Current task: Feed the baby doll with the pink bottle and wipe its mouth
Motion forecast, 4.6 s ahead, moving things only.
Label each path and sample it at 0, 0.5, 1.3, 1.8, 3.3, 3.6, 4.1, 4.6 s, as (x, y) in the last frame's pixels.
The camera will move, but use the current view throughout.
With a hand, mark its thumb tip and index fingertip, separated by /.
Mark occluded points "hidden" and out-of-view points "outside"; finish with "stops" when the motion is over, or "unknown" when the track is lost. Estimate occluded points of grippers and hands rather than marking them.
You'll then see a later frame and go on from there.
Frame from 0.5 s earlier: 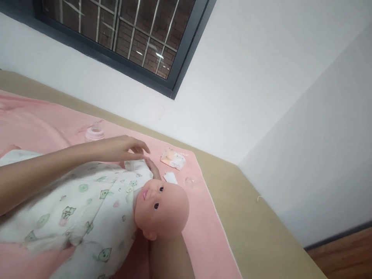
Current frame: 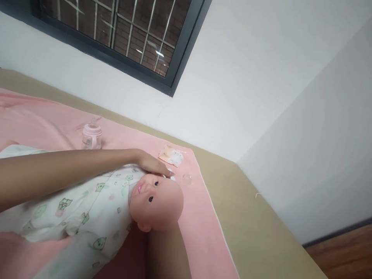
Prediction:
folded white wipe: (171, 176) (170, 175) (168, 174) hidden (143, 190) (143, 192) (142, 188) (147, 185)
left hand: (175, 177)/(168, 188) (177, 180)/(169, 193) (177, 171)/(171, 174) (153, 165)/(156, 162) (141, 194)/(140, 197) (139, 194)/(137, 198) (140, 188)/(138, 194) (142, 184)/(140, 190)

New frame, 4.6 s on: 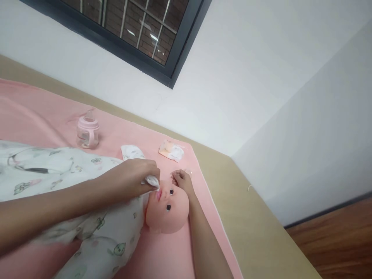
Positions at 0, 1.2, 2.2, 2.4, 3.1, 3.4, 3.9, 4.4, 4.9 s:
folded white wipe: (152, 182) (155, 187) (150, 192) (148, 189) (152, 181) (154, 181) (155, 191) (156, 185) (148, 161)
left hand: (150, 183)/(148, 189) (156, 190)/(159, 195) (147, 198)/(150, 204) (147, 195)/(148, 201) (151, 184)/(152, 189) (154, 181)/(155, 188) (158, 193)/(159, 200) (156, 182)/(160, 191) (151, 159)/(157, 158)
right hand: (173, 173)/(172, 174) (173, 174)/(172, 175) (173, 173)/(172, 175) (174, 173)/(172, 175) (173, 174)/(172, 175) (173, 174)/(172, 175) (173, 174)/(172, 175) (173, 174)/(172, 175) (165, 171)/(156, 174)

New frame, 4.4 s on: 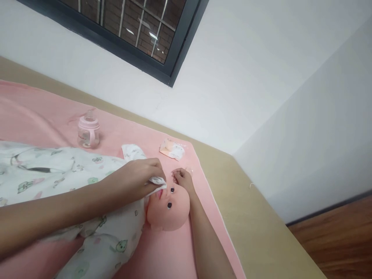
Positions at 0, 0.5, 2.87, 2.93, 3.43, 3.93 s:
pink baby bottle: (88, 131) (88, 131) (101, 123) (108, 122) (141, 163) (142, 162)
clear bottle cap: (190, 170) hidden (198, 168) (201, 164) (187, 153) (172, 158)
folded white wipe: (158, 184) (149, 160) (174, 168) (174, 168) hidden hidden
left hand: (157, 180)/(161, 188) (152, 157)/(158, 157) (109, 124)/(109, 114) (116, 125)/(117, 112) (141, 175)/(164, 142) (153, 173)/(161, 136)
right hand: (174, 172)/(173, 173) (166, 169)/(157, 172) (192, 169)/(202, 162) (193, 165)/(204, 159) (172, 167)/(195, 135) (152, 173)/(175, 139)

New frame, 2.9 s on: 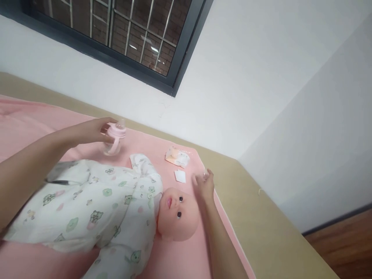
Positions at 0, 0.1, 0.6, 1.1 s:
pink baby bottle: (114, 136) (121, 136) (155, 175) (157, 175)
clear bottle cap: (205, 175) (208, 171) (196, 165) (182, 169)
left hand: (120, 137)/(120, 127) (127, 137)/(127, 125) (153, 185)/(173, 153) (164, 183)/(170, 148)
right hand: (198, 176)/(208, 169) (200, 172)/(210, 166) (183, 178)/(202, 146) (164, 184)/(183, 150)

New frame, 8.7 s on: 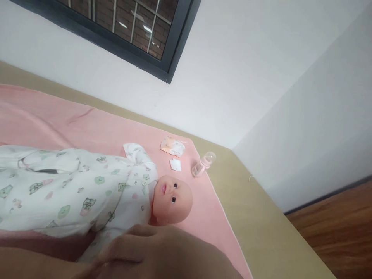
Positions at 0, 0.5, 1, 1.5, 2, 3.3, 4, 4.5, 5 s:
pink baby bottle: (201, 166) (201, 166) (201, 166) (201, 163) (169, 156) (99, 128) (98, 133) (97, 138) (97, 138)
clear bottle cap: (209, 158) (209, 158) (208, 157) (209, 156) (192, 146) (198, 164) (195, 167) stops

